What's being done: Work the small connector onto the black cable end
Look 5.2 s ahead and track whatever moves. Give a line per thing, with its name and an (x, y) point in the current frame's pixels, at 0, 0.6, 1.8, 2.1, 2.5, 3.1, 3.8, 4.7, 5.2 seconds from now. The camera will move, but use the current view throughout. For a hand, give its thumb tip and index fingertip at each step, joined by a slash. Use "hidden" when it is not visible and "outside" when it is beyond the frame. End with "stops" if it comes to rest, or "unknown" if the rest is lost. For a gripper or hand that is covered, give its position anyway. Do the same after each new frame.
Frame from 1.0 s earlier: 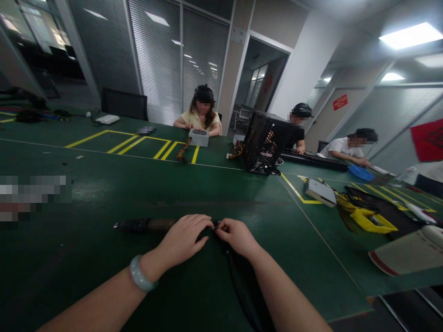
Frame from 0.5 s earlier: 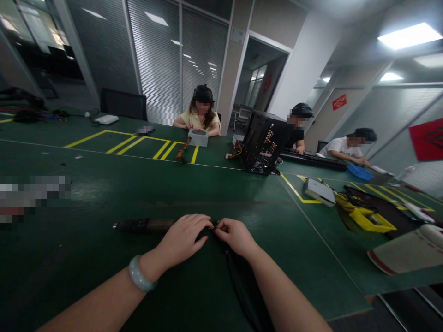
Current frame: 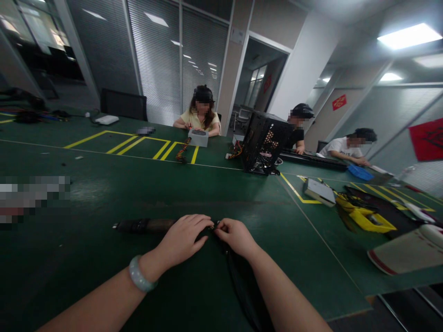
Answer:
black electric screwdriver: (165, 226) (164, 226) (164, 227) (166, 227) (224, 218) (332, 235) (330, 232) (327, 228) (295, 232)
black cable with metal connector: (235, 281) (235, 281) (236, 281) (236, 283) (268, 279) (344, 303) hidden hidden hidden
right hand: (217, 231)/(218, 234) (216, 230)/(216, 233) (216, 227)/(215, 229) (217, 227)/(215, 228) (265, 223)/(265, 225) (357, 267)/(359, 276) (353, 261)/(358, 267) (334, 239)/(350, 243) unknown

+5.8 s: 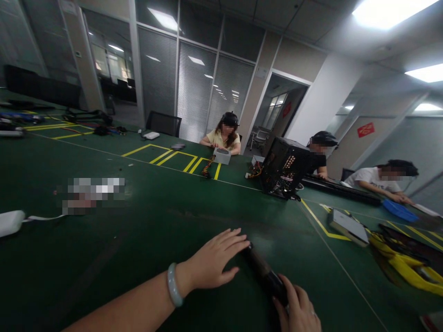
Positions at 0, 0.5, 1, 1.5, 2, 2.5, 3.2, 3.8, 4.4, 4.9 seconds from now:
black electric screwdriver: (263, 269) (218, 263) (217, 261) (217, 257) (198, 236) (197, 234) (198, 235) (194, 236) stops
black cable with metal connector: hidden outside outside outside (274, 325) (260, 318) stops
left hand: (238, 273)/(251, 243) (235, 293)/(258, 262) (239, 290)/(255, 272) (239, 279)/(253, 262) (219, 251)/(231, 237) (224, 253)/(232, 236) (230, 251)/(235, 245) (228, 254)/(232, 249) (229, 251)/(231, 248) (229, 250)/(232, 248)
right hand: (280, 294)/(281, 278) (248, 298)/(252, 270) outside outside (252, 268)/(250, 267) (239, 253)/(239, 254) (241, 254)/(241, 257) (239, 259)/(238, 262) (239, 256)/(238, 258) (237, 253)/(235, 254)

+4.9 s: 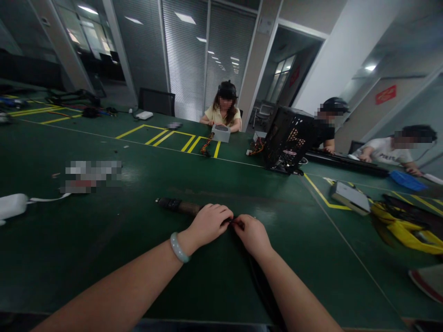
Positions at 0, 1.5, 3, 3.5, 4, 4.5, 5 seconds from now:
black cable with metal connector: (255, 277) (256, 277) (249, 257) (247, 252) (246, 248) stops

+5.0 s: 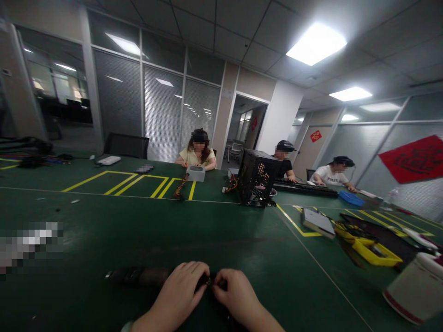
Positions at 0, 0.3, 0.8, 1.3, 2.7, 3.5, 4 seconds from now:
black cable with metal connector: (228, 319) (229, 321) (232, 323) (232, 323) (233, 327) outside outside

